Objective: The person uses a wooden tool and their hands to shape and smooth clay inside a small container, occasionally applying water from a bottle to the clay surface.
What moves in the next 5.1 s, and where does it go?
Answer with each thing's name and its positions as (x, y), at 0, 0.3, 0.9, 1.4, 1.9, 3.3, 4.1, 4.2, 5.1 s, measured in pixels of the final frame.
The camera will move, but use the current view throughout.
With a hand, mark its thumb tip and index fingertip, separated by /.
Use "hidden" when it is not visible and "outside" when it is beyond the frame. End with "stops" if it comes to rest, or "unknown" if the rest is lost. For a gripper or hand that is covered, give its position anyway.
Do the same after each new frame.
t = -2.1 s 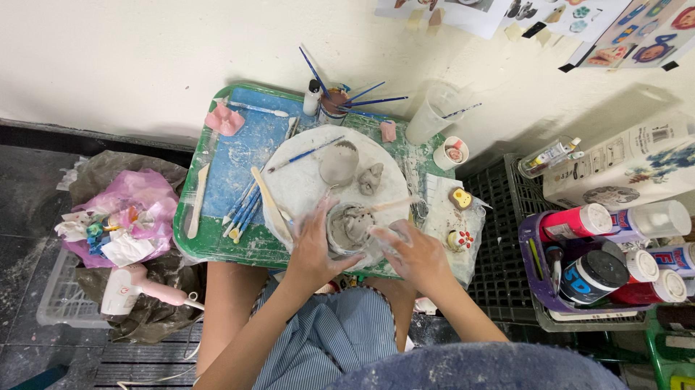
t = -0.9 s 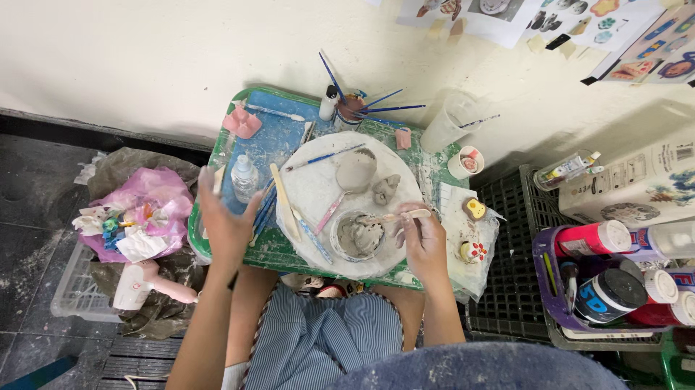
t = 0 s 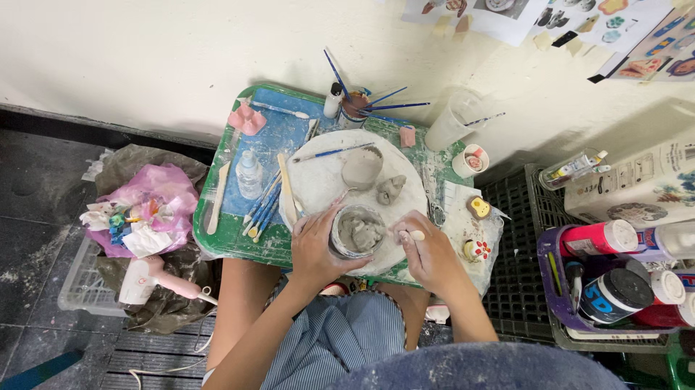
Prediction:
clay-tipped wooden spatula: (400, 234) (392, 241) (375, 257) (380, 248) (394, 231) (378, 208) (390, 217) (381, 219) (376, 227)
left hand: (368, 258)/(341, 205) (368, 258)/(340, 203) (366, 260)/(339, 207) (365, 262)/(338, 206) (368, 261)/(340, 207) (362, 264)/(339, 207) (348, 268)/(347, 206) (350, 268)/(349, 207) (351, 269)/(356, 206)
right hand: (403, 235)/(398, 235) (404, 236)/(391, 244) (392, 285)/(387, 284) (415, 253)/(403, 260) (434, 232)/(414, 235) (384, 205)/(376, 203) (400, 206)/(387, 213) (389, 212)/(378, 212) (385, 223)/(375, 227)

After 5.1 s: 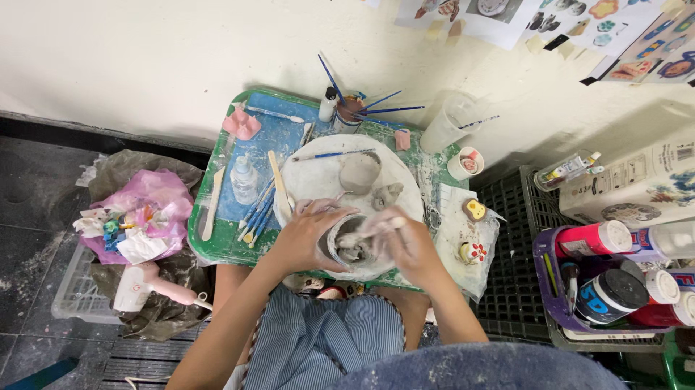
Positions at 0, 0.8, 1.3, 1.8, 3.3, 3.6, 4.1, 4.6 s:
clay-tipped wooden spatula: (371, 231) (379, 203) (362, 222) (358, 245) (377, 227) stops
left hand: (346, 273)/(352, 210) (352, 273)/(353, 210) (349, 272)/(351, 211) (346, 268)/(346, 206) (338, 291)/(329, 227) (339, 295)/(326, 235) (332, 248)/(326, 195) (330, 278)/(328, 215)
right hand: (381, 226)/(370, 230) (407, 179)/(388, 208) (376, 209)/(372, 238) (368, 250)/(379, 267) (341, 261)/(390, 216) (339, 261)/(388, 221) (335, 261)/(379, 221) (335, 257)/(379, 222)

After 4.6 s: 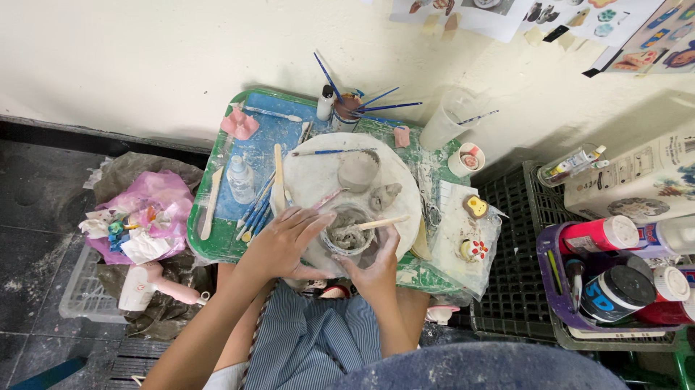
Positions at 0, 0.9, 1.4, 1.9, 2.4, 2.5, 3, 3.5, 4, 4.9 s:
small round container of clay: (347, 231) (345, 231) (346, 230) (345, 229) (347, 231) (347, 231) (359, 240) stops
clay-tipped wooden spatula: (377, 224) (377, 224) (377, 224) (377, 224) (377, 224) (377, 224) (378, 221) (384, 258) (383, 271) (395, 256)
left hand: (331, 276)/(328, 213) (337, 280)/(323, 218) (314, 276)/(295, 231) (332, 270)/(320, 235) (331, 267)/(309, 210) (345, 270)/(321, 203) (366, 267)/(335, 207) (368, 268)/(335, 205) (368, 267)/(332, 200) (367, 267)/(341, 208)
right hand: (336, 255)/(379, 220) (334, 255)/(375, 222) (334, 254)/(375, 221) (335, 254)/(375, 222) (353, 256)/(378, 214) (378, 236)/(387, 209) (387, 219)/(381, 215) (409, 257)/(394, 264) (390, 273)/(380, 269) (415, 237)/(398, 252)

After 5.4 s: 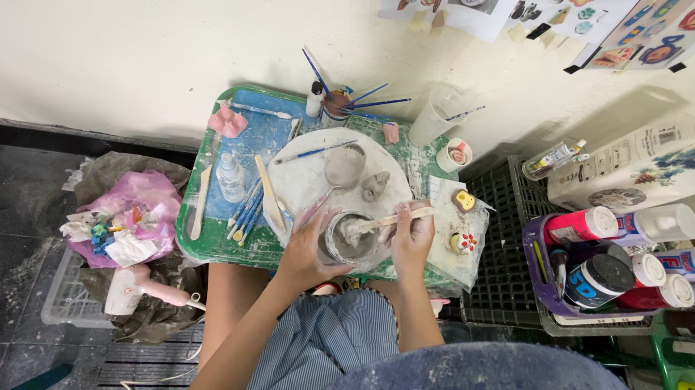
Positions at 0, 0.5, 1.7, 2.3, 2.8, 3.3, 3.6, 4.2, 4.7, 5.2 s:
clay-tipped wooden spatula: (391, 220) (398, 246) (383, 261) (392, 234) (418, 241) (407, 249) (378, 243) (379, 243) (398, 246) (405, 243)
right hand: (404, 208)/(400, 214) (408, 239)/(409, 247) (382, 263)/(384, 262) (398, 226)/(397, 233) (435, 232)/(434, 244) (429, 258)/(431, 257) (399, 259)/(402, 255) (407, 265)/(405, 257) (412, 261)/(410, 252) (411, 250)/(408, 248)

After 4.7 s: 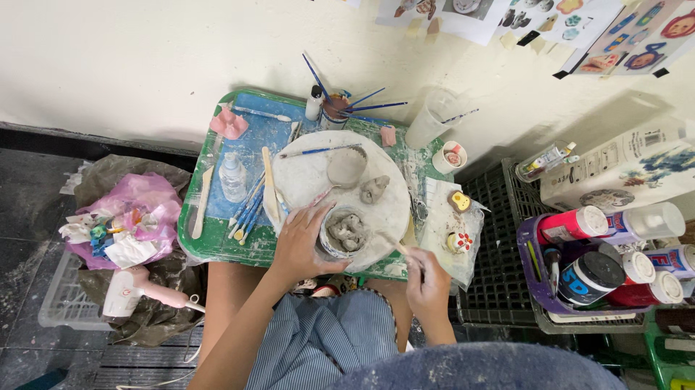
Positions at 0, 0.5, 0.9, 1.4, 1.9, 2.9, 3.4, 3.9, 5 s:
clay-tipped wooden spatula: (397, 247) (405, 243) (392, 229) (382, 236) (398, 234) (390, 251) (397, 240) (394, 257) (397, 242)
right hand: (411, 262)/(409, 253) (410, 251)/(408, 249) (404, 240)/(401, 233) (393, 247)/(387, 237) (405, 249)/(405, 239) (413, 271)/(404, 258) (414, 258)/(408, 245) (413, 270)/(405, 262) (416, 261)/(410, 245)

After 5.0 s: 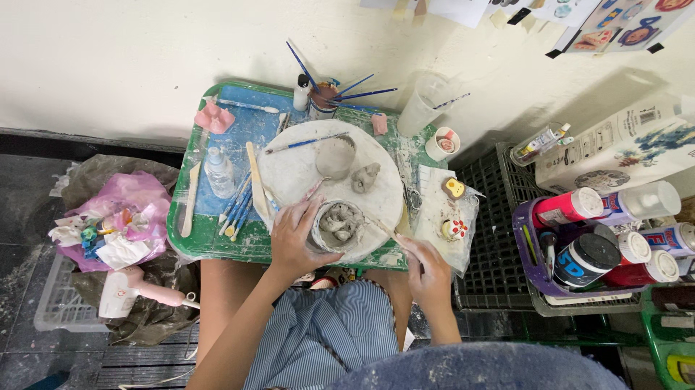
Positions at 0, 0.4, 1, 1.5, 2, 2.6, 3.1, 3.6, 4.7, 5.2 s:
small round container of clay: (338, 226) (335, 225) (334, 223) (327, 217) (328, 217) (329, 216) (329, 215) (336, 222) stops
clay-tipped wooden spatula: (389, 233) (384, 241) (397, 259) (374, 247) (371, 250) (387, 241) (369, 264) (371, 262) (395, 233) (374, 236)
left hand: (340, 252)/(318, 199) (335, 250)/(321, 203) (335, 250)/(317, 202) (336, 244)/(307, 191) (338, 241)/(309, 192) (338, 241)/(307, 192) (337, 241)/(307, 192) (336, 245)/(330, 211) (336, 252)/(325, 206) (333, 251)/(324, 202)
right hand: (408, 252)/(402, 236) (404, 265)/(399, 248) (413, 275)/(406, 261) (388, 270)/(385, 251) (389, 275)/(386, 260) (403, 262)/(401, 247) (383, 279)/(379, 267) (394, 282)/(390, 269) (415, 245)/(405, 229) (394, 254)/(385, 239)

